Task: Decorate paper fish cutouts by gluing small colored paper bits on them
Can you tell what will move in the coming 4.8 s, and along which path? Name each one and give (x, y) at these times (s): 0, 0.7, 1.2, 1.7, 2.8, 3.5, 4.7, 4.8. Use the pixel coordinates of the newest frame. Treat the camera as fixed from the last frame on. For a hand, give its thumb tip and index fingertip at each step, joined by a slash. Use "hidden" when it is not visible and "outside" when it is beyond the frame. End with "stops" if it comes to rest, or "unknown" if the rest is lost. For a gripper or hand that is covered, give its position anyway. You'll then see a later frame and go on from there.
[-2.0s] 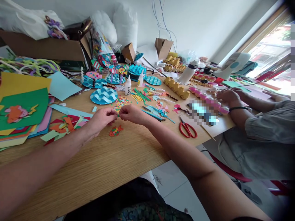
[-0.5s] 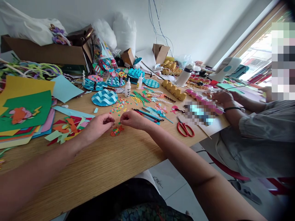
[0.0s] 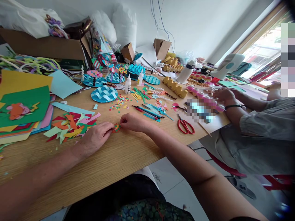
orange paper fish with colored dots: (116, 129) (116, 129) (116, 129) (116, 129) (116, 129) (116, 129) (113, 123) (110, 118)
left hand: (112, 130)/(116, 131) (111, 130)/(115, 132) (111, 131)/(116, 133) (111, 132)/(116, 133) (110, 130)/(115, 131) (103, 123)/(105, 124) (104, 117)/(107, 117) (100, 114)/(106, 115)
right hand: (122, 125)/(121, 127) (122, 126)/(120, 128) (121, 126)/(120, 128) (122, 123)/(122, 125) (120, 125)/(119, 127) (124, 119)/(122, 120) (118, 119)/(116, 116) (116, 114)/(115, 109)

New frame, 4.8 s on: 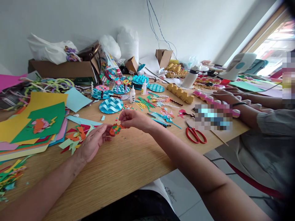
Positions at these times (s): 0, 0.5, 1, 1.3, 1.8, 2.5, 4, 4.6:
orange paper fish with colored dots: (116, 129) (119, 115) (122, 113) (123, 115) (123, 116) stops
left hand: (106, 126)/(113, 126) (117, 114)/(116, 118) (121, 112)/(119, 116) (122, 114)/(121, 118) (121, 113)/(122, 116) (125, 117)/(124, 119) (122, 115)/(120, 119) (122, 116)/(120, 118)
right hand: (122, 125)/(120, 121) (124, 119)/(124, 115) (125, 117)/(125, 117) (124, 119)/(125, 119) (124, 119)/(126, 120) stops

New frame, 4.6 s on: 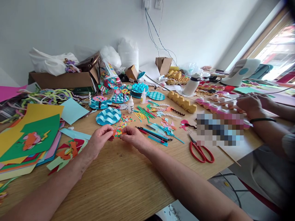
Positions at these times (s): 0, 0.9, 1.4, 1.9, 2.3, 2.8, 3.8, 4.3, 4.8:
orange paper fish with colored dots: (118, 133) (119, 134) (64, 116) (57, 120) (52, 124) stops
plain orange paper fish: (29, 141) (29, 141) (29, 141) (29, 141) (29, 141) (29, 141) (16, 147) (23, 146) (23, 144)
pink paper fish: (37, 139) (37, 139) (37, 139) (37, 139) (37, 139) (37, 139) (37, 139) (37, 139) (27, 145)
left hand: (116, 132)/(114, 134) (117, 134)/(117, 135) (62, 116)/(62, 117) unknown
right hand: (120, 137)/(121, 136) (119, 138)/(121, 137) (119, 137)/(119, 135) (118, 138)/(119, 138) (118, 139)/(119, 139) (118, 140)/(119, 141) (118, 142)/(118, 142) (117, 143)/(118, 143) (117, 145)/(117, 145)

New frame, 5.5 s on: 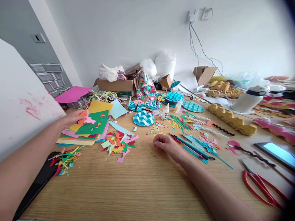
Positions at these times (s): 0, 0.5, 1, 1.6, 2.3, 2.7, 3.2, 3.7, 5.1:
plain orange paper fish: (83, 115) (91, 128) (91, 128) (91, 128) (91, 128) (91, 128) (91, 128) (91, 128) hidden
pink paper fish: (89, 120) (96, 130) (96, 130) (96, 130) hidden hidden hidden hidden hidden
green paper fish: hidden hidden (87, 122) (87, 117) (89, 119) (90, 120) (88, 119) (86, 118) (79, 115)
left hand: (89, 119)/(89, 114) (91, 117)/(91, 116) (92, 121)/(92, 120) (86, 113)/(88, 114) (89, 118)/(87, 116) (93, 122)/(94, 119) (97, 123)/(97, 120) (90, 115)/(88, 114) (79, 107)/(81, 108)

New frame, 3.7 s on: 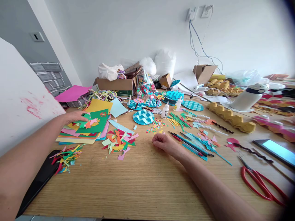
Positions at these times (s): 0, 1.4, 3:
plain orange paper fish: (90, 124) hidden (80, 109)
green paper fish: (87, 117) (79, 114) hidden
left hand: (90, 114)/(89, 112) (79, 106)/(81, 107) (77, 102)/(77, 101)

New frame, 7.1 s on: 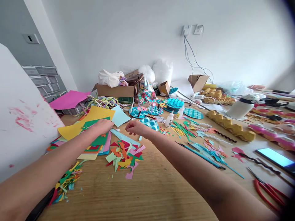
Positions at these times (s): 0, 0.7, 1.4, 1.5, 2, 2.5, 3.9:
plain orange paper fish: hidden hidden (104, 133) (101, 132) (129, 135) (161, 171) (165, 175)
green paper sheet: (94, 129) (92, 135) stops
right hand: (128, 131)/(127, 131) (110, 123)/(106, 120) (116, 121)/(112, 117) (118, 124)/(114, 120) (135, 137)/(135, 138) (171, 171)/(170, 174) (172, 156)/(171, 159)

